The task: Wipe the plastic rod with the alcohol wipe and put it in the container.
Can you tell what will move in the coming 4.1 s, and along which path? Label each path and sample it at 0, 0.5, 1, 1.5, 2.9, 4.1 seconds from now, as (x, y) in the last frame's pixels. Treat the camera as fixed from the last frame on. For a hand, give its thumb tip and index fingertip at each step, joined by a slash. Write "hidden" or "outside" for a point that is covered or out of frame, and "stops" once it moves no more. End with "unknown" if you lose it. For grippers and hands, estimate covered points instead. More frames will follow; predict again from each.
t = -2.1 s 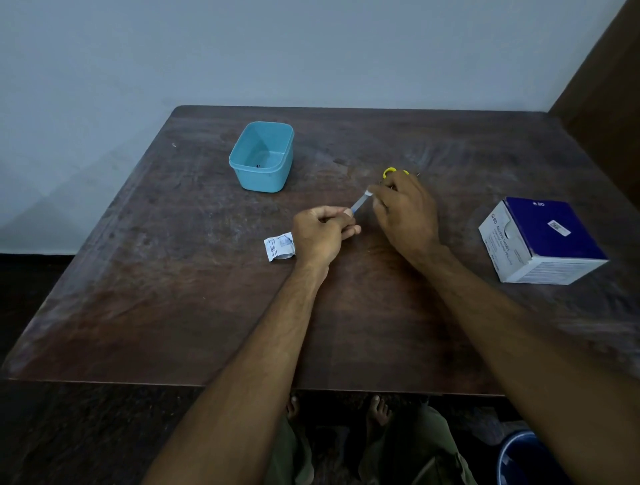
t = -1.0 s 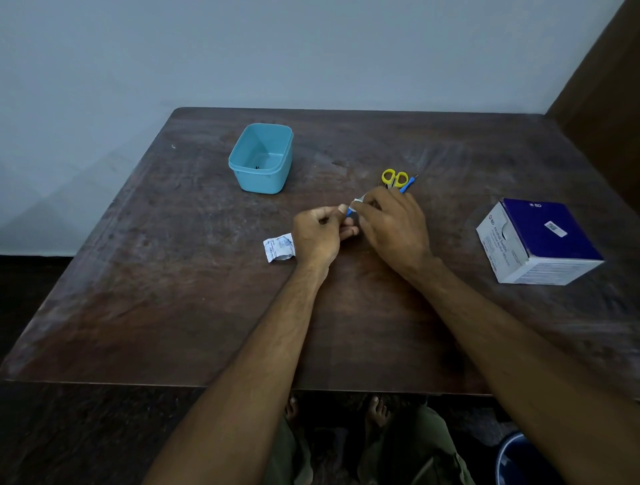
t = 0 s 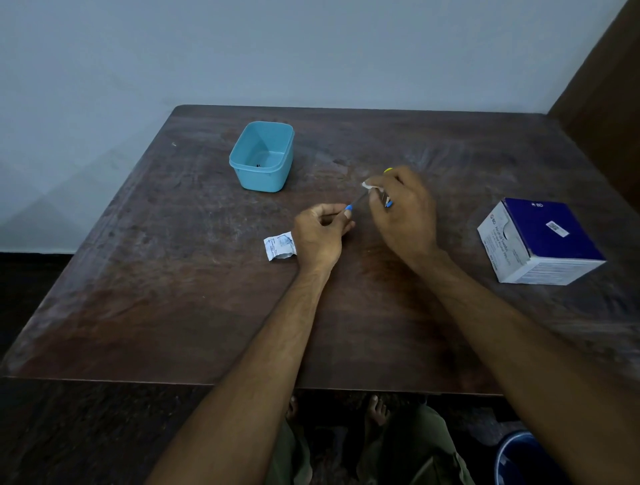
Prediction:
white alcohol wipe: (369, 186) (358, 209) (360, 206) (339, 208) (354, 184) (360, 192)
left hand: (347, 213)/(348, 208) (351, 214)/(349, 211) (349, 217)/(348, 210) (334, 216)/(334, 200) (350, 208)/(353, 215) (350, 209)/(354, 212)
right hand: (378, 189)/(370, 182) (373, 210)/(374, 213) (377, 208)/(375, 210) (346, 215)/(347, 210) (354, 184)/(350, 186) (365, 195)/(355, 189)

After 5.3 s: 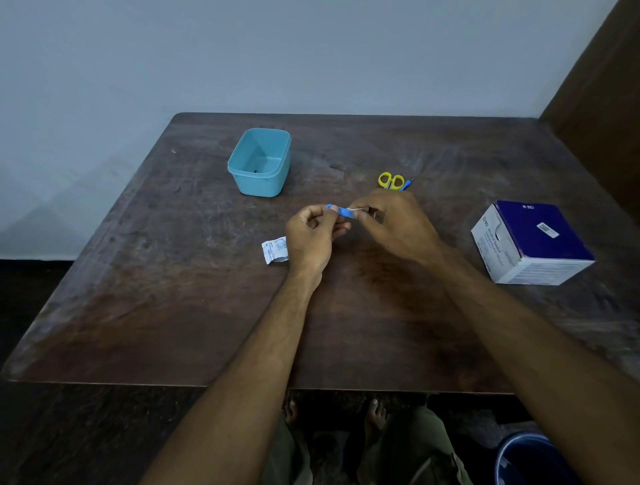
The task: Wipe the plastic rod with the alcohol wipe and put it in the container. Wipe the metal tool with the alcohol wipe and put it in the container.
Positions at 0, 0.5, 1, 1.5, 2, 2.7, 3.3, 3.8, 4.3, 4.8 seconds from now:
blue-handled plastic rod with a flat grey blade: (345, 212) (341, 209) (349, 195) (252, 151) hidden hidden (266, 166) stops
white alcohol wipe: (356, 209) (355, 197) (377, 163) (324, 157) (310, 164) (325, 174) (398, 183) (405, 191) (354, 209) (359, 206)
metal tweezers: (376, 198) (376, 198) (376, 198) (376, 198) (376, 198) (376, 198) (376, 198) (372, 192) (362, 199) (364, 202)
left hand: (332, 207)/(335, 211) (324, 208)/(324, 201) (330, 206)/(331, 204) (244, 159)/(247, 159) (238, 143)/(243, 149) (265, 132)/(266, 145) (380, 209)/(362, 214) (364, 200)/(357, 212) (349, 220)/(353, 223) (350, 220)/(354, 222)
right hand: (358, 211)/(349, 210) (354, 202)/(353, 194) (376, 163)/(376, 162) (321, 158)/(322, 158) (308, 166)/(307, 166) (322, 176)/(322, 178) (392, 183)/(391, 190) (399, 191)/(397, 200) (362, 211)/(358, 208) (366, 217)/(362, 211)

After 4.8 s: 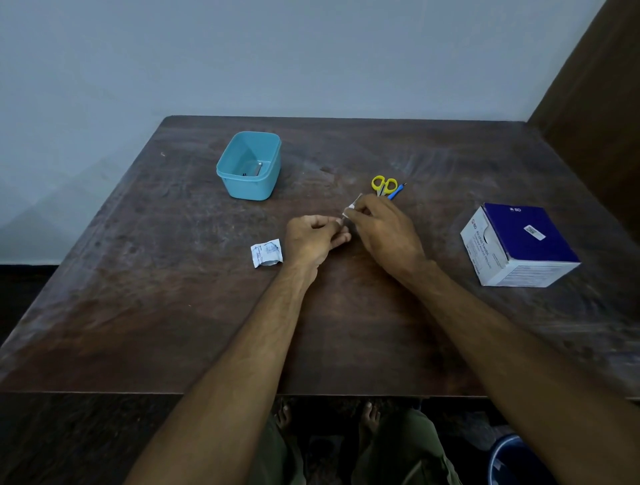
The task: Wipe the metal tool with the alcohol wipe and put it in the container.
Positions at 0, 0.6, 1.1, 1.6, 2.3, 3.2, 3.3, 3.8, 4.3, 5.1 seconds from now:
white alcohol wipe: (349, 209) (348, 204) (346, 206) (343, 207) (344, 207) (338, 204) (347, 193) (343, 201) (355, 189) (342, 205)
metal tweezers: (353, 205) (352, 201) (351, 200) (350, 200) (344, 196) (347, 195) (343, 207) (349, 195) (347, 206) (342, 197)
right hand: (355, 221)/(352, 214) (357, 219)/(349, 208) (356, 219)/(348, 211) (355, 221)/(346, 214) (356, 213)/(346, 207) (351, 217)/(344, 208) (359, 202)/(349, 196) (357, 213)/(346, 203) (365, 196)/(355, 190) (352, 209)/(344, 198)

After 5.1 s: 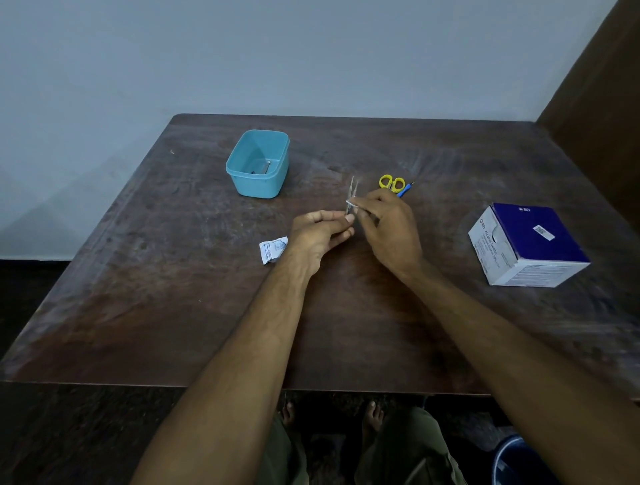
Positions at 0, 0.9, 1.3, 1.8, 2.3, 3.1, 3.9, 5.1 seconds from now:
white alcohol wipe: (351, 203) (345, 204) (353, 197) (363, 188) (358, 197) (363, 196) (349, 202) (354, 211)
metal tweezers: (351, 195) (357, 193) (350, 209) (355, 202) (354, 196) (354, 196) (332, 202) (341, 205)
left hand: (354, 220)/(351, 217) (350, 219)/(350, 218) (349, 220)/(350, 220) (350, 218)/(350, 220) (343, 212)/(346, 218) (344, 217)/(346, 217) (351, 208)/(363, 218) (337, 195)/(340, 201)
right hand: (360, 207)/(352, 197) (354, 213)/(349, 206) (362, 204)/(356, 199) (377, 194)/(366, 186) (373, 207)/(361, 201) (368, 200)/(363, 190) (349, 201)/(345, 207) (356, 207)/(351, 208)

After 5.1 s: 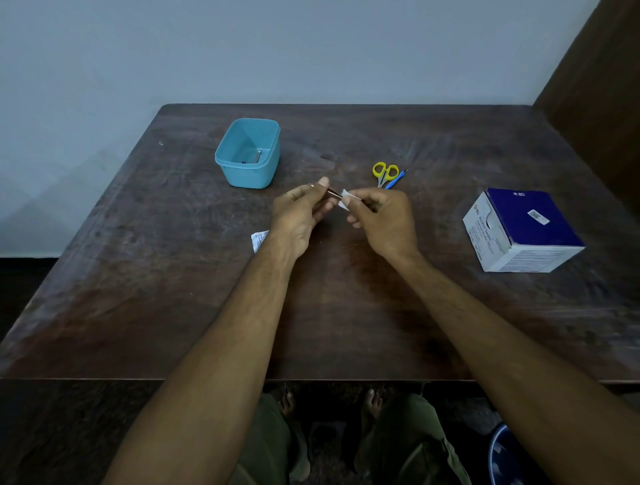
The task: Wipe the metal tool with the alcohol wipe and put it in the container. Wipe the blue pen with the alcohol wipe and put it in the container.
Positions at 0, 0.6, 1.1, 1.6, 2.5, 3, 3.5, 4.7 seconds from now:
white alcohol wipe: (346, 199) (344, 203) (349, 197) (338, 195) (325, 175) (327, 178) (333, 178) (410, 185)
metal tweezers: (333, 194) (327, 196) (330, 192) (316, 181) (254, 143) (258, 155) hidden (258, 158)
left hand: (329, 183)/(331, 190) (316, 188)/(319, 192) (320, 185)/(320, 189) (328, 188)/(332, 192) (252, 152)/(233, 138) (254, 154)/(234, 140) (257, 151)/(231, 139) (378, 186)/(368, 188)
right hand: (348, 196)/(343, 196) (349, 206)/(344, 199) (350, 198)/(347, 196) (336, 194)/(334, 195) (321, 170)/(321, 176) (325, 174)/(324, 180) (331, 173)/(329, 180) (409, 181)/(405, 187)

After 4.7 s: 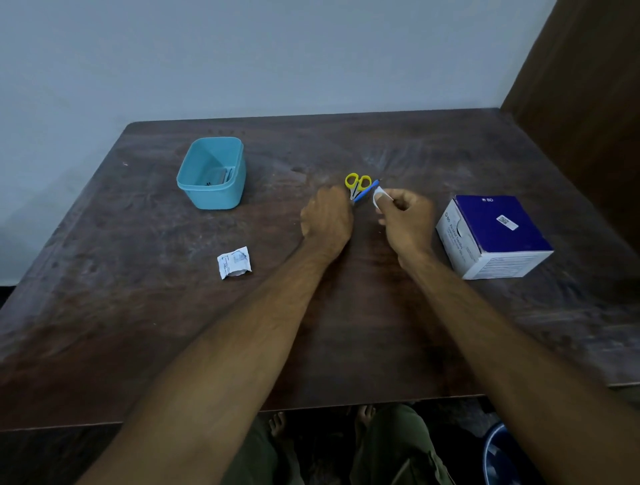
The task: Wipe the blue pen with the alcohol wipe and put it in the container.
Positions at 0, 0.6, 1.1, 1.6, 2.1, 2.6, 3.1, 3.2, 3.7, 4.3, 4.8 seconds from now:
white alcohol wipe: (379, 196) (333, 203) (327, 207) (328, 204) (328, 207) (336, 192) (326, 207) (325, 211) (336, 190) (336, 189) (345, 179)
blue pen: (365, 192) (336, 198) (337, 193) (336, 197) (335, 197) (336, 206) stops
left hand: (349, 197)/(339, 200) (327, 219)/(329, 220) (326, 222)/(328, 221) (321, 221)/(326, 222) (324, 224)/(331, 228) (321, 223)/(332, 228) (320, 223)/(334, 228) stops
right hand: (379, 191)/(374, 198) (340, 206)/(332, 198) (338, 216)/(333, 213) (336, 209)/(331, 208) (335, 214)/(332, 211) (345, 196)/(344, 194) (337, 214)/(326, 206) (331, 217)/(327, 214) (350, 194)/(336, 187) (350, 196)/(338, 185) (357, 183)/(343, 171)

